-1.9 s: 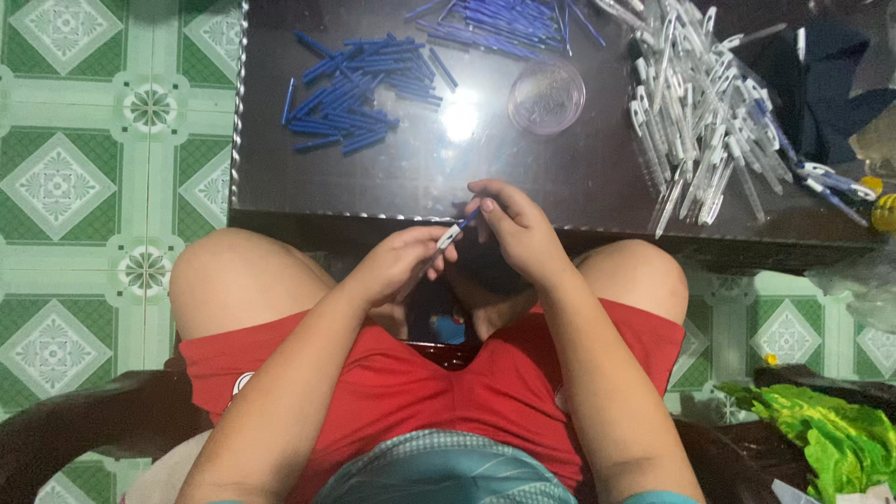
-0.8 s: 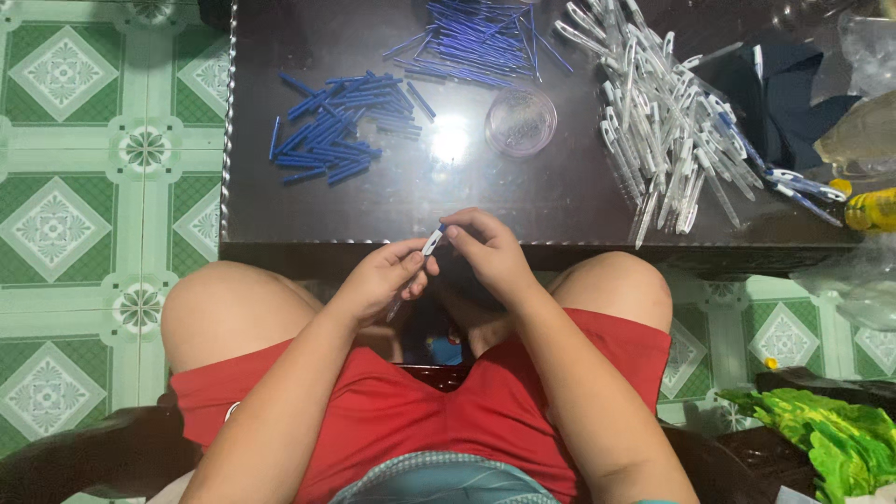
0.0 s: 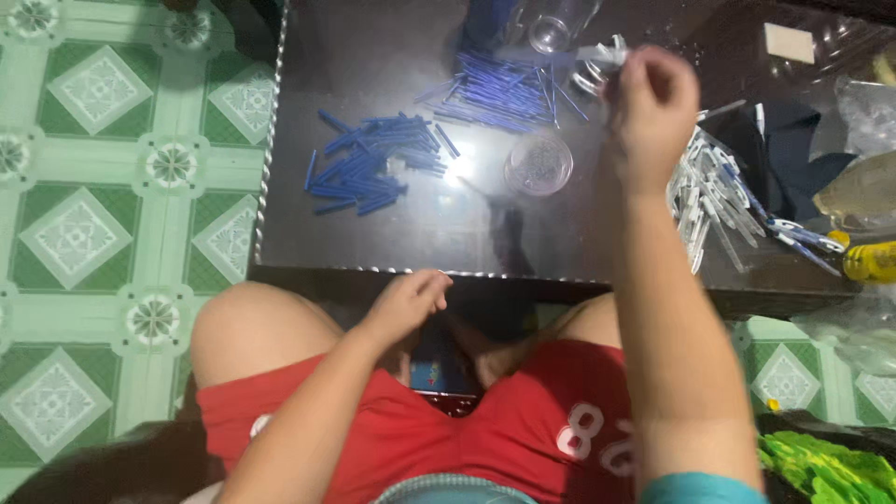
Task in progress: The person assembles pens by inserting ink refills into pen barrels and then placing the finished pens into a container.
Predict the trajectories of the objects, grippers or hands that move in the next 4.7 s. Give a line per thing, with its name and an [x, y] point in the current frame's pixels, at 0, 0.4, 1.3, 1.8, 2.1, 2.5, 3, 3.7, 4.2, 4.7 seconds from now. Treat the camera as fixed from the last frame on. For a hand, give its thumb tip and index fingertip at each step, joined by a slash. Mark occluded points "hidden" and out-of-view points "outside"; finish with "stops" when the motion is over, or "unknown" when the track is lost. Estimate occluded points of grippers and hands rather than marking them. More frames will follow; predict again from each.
blue pen with white clip: [563, 57] outside outside hidden hidden hidden hidden hidden hidden hidden
left hand: [445, 285]/[449, 295] [466, 306]/[462, 309] [470, 306]/[468, 313] [471, 309]/[467, 315] [457, 306]/[455, 311] [446, 286]/[442, 302] [443, 277]/[450, 288] [435, 257]/[447, 260] [439, 249]/[445, 231] [425, 233]/[432, 210]
right hand: [631, 60]/[637, 60] outside outside outside [636, 198]/[641, 192] [610, 192]/[625, 175] [612, 200]/[623, 179] [614, 195]/[627, 159] [441, 243]/[431, 236] [468, 219]/[457, 213]

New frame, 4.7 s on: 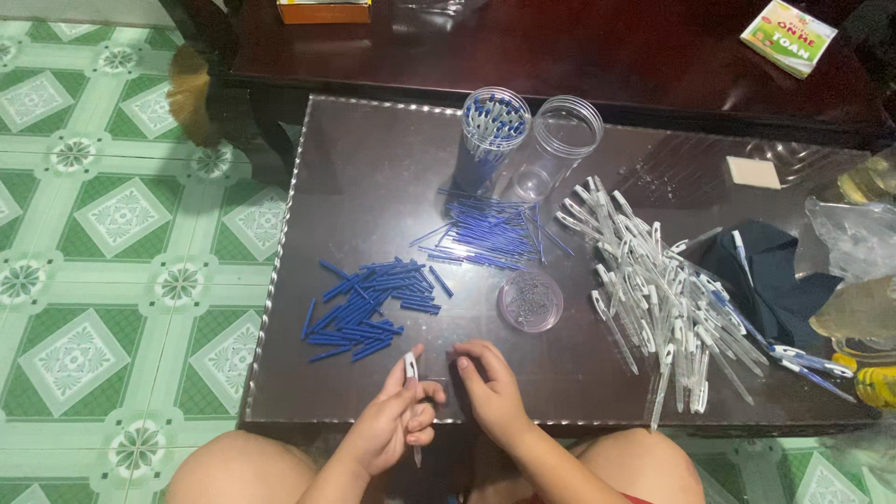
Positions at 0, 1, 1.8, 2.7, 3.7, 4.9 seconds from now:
clear pen barrel with white clip: [414, 399] [426, 421] [426, 426] [424, 429] [430, 391] [443, 373]
left hand: [416, 378]/[424, 349] [430, 395]/[429, 373] [427, 400]/[429, 381] [424, 401]/[428, 386] [441, 362]/[446, 342] [450, 347]/[460, 329]
right hand: [459, 363]/[449, 354] [537, 308]/[543, 298] [535, 304]/[533, 296] [506, 311]/[507, 292] [525, 297]/[526, 297] [533, 319]/[532, 314]

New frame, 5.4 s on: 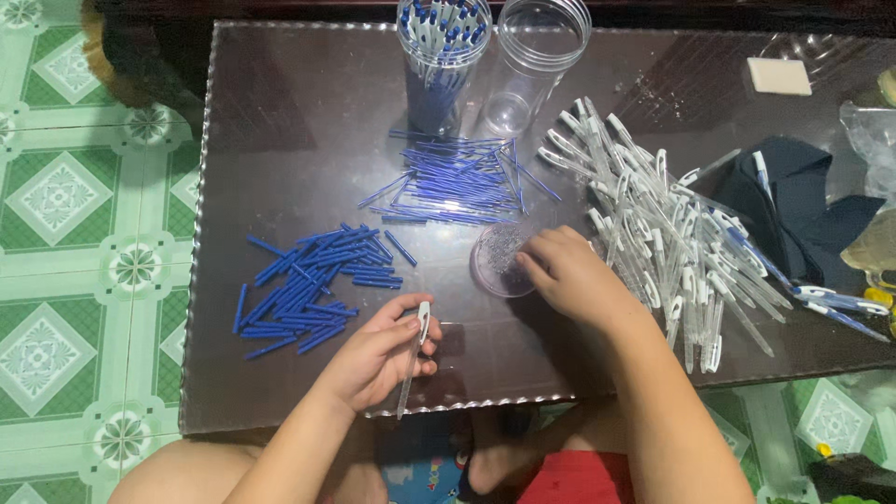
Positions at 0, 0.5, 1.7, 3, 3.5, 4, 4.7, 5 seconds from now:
clear pen barrel with white clip: [413, 356] [414, 355] [389, 374] [398, 366] [404, 371] [412, 373] [413, 363] [364, 360]
thin blue ink refill: hidden hidden hidden [476, 306] [465, 314] [462, 299] [431, 320] [424, 312]
left hand: [419, 324]/[431, 301] [420, 324]/[431, 300] [400, 308]/[405, 302] [415, 317]/[421, 315] [426, 326]/[431, 320] [429, 347]/[450, 333] [418, 356]/[428, 328] [381, 314]/[397, 312]
right hand: [519, 257]/[523, 262] [511, 286]/[508, 285] [450, 239]/[449, 230] [445, 316]/[447, 314] [429, 330]/[432, 327] [430, 330]/[432, 321] [418, 364]/[420, 278] [403, 267]/[411, 257]

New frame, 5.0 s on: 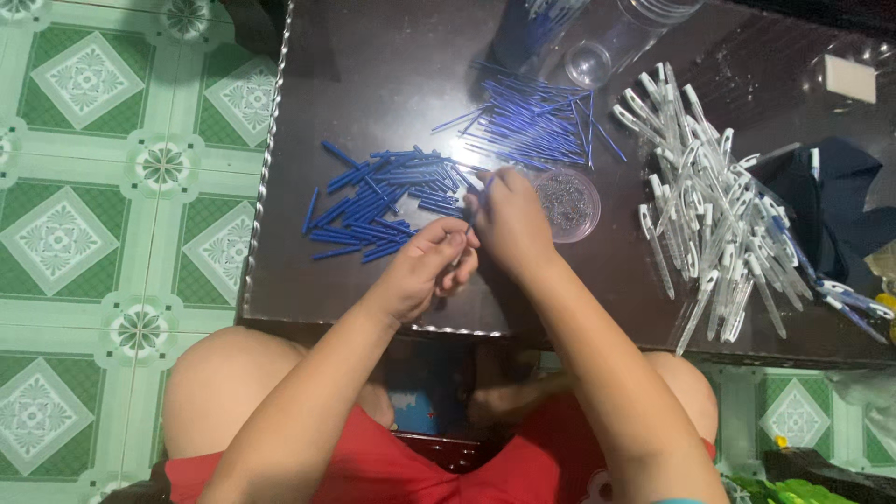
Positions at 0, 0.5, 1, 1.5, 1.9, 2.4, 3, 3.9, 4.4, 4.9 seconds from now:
clear pen barrel with white clip: [437, 274] [444, 265] [457, 296] [463, 306] [478, 275] [487, 252] [482, 250] [495, 246] [497, 242] [511, 225]
thin blue ink refill: [503, 239] [493, 225] [517, 251] [526, 255] [525, 246] hidden hidden hidden hidden hidden
blue plastic pen tube: hidden [534, 225] [598, 229] [596, 229] [567, 216] hidden hidden hidden hidden hidden
left hand: [461, 235]/[474, 236] [467, 241]/[477, 241] [484, 266]/[495, 273] [491, 273]/[495, 282] [501, 268]/[510, 268] [502, 256]/[510, 224] [491, 253]/[498, 242] [501, 258]/[513, 235] [499, 249]/[511, 236] [503, 248]/[505, 228]
right hand: [471, 199]/[479, 191] [539, 256]/[527, 228] [611, 230]/[588, 223] [600, 229]/[591, 224] [561, 221]/[571, 188] [517, 234]/[515, 221] [511, 230]/[498, 223] [531, 222]/[528, 216] [531, 214]/[526, 207] [531, 207]/[545, 184]

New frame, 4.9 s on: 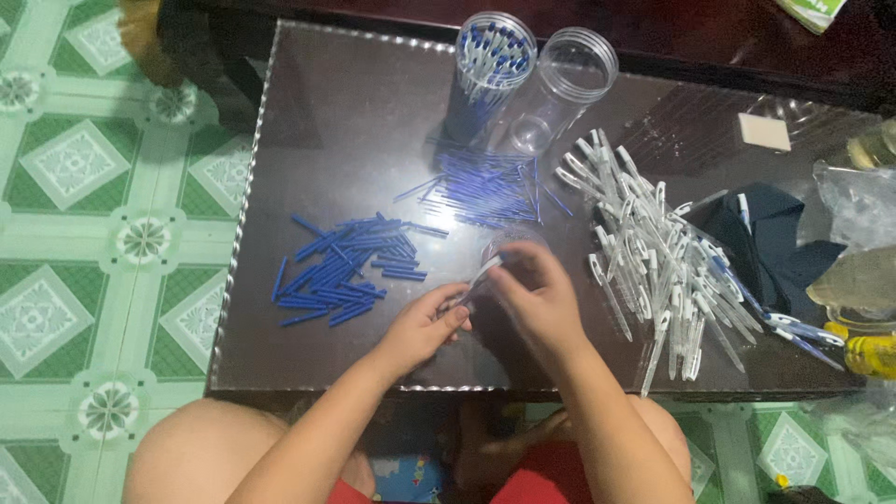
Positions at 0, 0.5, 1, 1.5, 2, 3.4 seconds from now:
clear pen barrel with white clip: [472, 284] [562, 2] hidden hidden hidden hidden
left hand: [467, 306]/[469, 286] [459, 301]/[470, 280] [458, 301]/[469, 278] [417, 287]/[427, 271] [399, 282]/[407, 259] [437, 284]/[448, 260]
right hand: [486, 268]/[497, 246] outside [517, 74]/[491, 59] [594, 146]/[578, 115] [554, 121]/[545, 72] [455, 342]/[444, 324]

